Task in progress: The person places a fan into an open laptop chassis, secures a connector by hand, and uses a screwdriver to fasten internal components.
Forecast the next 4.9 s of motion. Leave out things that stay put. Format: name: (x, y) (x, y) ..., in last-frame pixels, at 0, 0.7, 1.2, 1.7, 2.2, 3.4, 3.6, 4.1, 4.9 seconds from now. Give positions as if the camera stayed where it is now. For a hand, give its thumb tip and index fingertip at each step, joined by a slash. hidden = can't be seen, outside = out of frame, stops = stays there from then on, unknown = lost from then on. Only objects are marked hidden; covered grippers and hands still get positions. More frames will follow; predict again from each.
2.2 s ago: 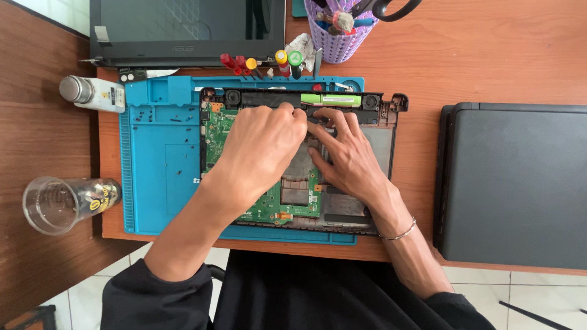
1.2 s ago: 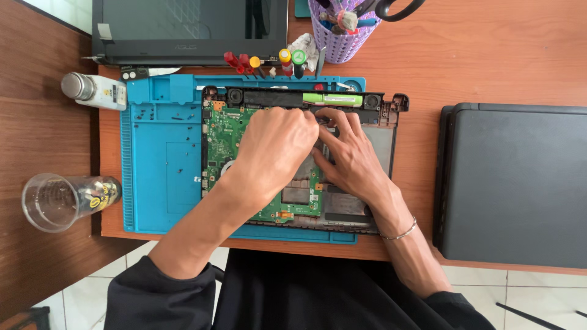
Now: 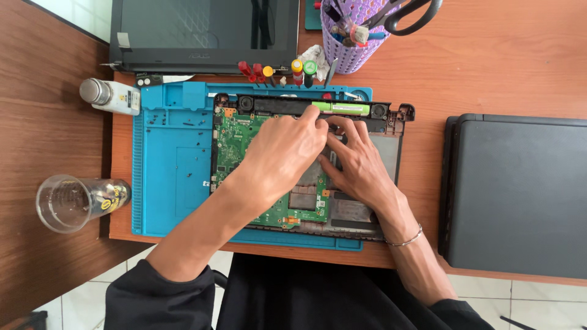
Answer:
green-handled precision screwdriver: hidden hidden hidden hidden hidden (245, 158) (196, 175) (153, 208) (150, 209)
left hand: (298, 150)/(305, 133) (302, 145)/(303, 131) (300, 136)/(299, 128) (299, 144)/(299, 135) (307, 138)/(295, 136) (241, 149)/(231, 153) (191, 171)/(186, 173) (159, 203)/(157, 203) (154, 208)/(151, 209)
right hand: (323, 160)/(318, 133) (322, 161)/(320, 133) (323, 161)/(320, 134) (321, 158)/(318, 129) (323, 160)/(313, 130) (317, 160)/(310, 134) (307, 164)/(299, 144) (209, 191)/(203, 174) (213, 177)/(203, 166)

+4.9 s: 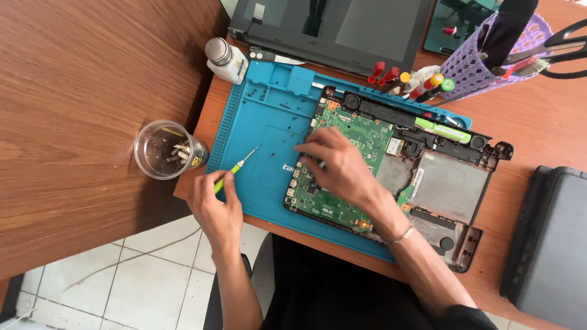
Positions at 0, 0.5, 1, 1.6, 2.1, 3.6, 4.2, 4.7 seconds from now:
green-handled precision screwdriver: (229, 174) (239, 177) (248, 172) (231, 176) (233, 169) (261, 173) stops
left hand: (230, 174)/(226, 174) (240, 176)/(232, 179) (257, 171)/(253, 166) (274, 162)/(267, 151) (238, 167)/(233, 156) (296, 174)/(295, 163) (314, 177)/(312, 168) (329, 177)/(326, 164)
right hand: (301, 162)/(296, 149) (406, 157)/(415, 144) (407, 160)/(413, 143) (407, 160)/(414, 145) (403, 158)/(412, 144) (393, 179)/(402, 154) (340, 207)/(353, 166) (357, 204)/(364, 171)

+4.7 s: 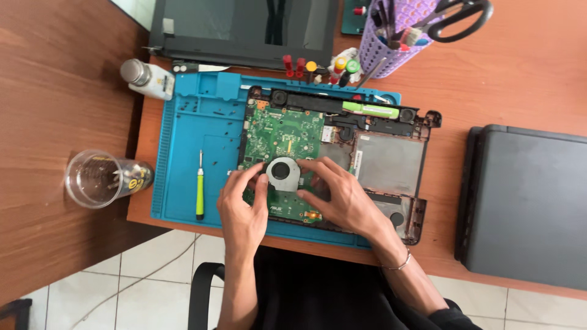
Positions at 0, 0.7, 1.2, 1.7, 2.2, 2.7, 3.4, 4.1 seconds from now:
small silver and black laptop fan: (283, 173) (337, 154) (327, 158) (328, 158) (328, 158) (328, 158) (334, 158) (335, 153)
left hand: (266, 175)/(261, 164) (319, 152)/(319, 143) (313, 160)/(309, 152) (246, 141)/(242, 129) (250, 137)/(248, 126) (292, 139)/(285, 116) (326, 176)/(336, 141) (325, 156)/(337, 134)
right hand: (299, 196)/(299, 163) (369, 173)/(366, 140) (434, 134)/(447, 126) (431, 140)/(436, 133) (438, 136)/(443, 129) (402, 151)/(415, 126) (338, 179)/(346, 138) (352, 161)/(349, 136)

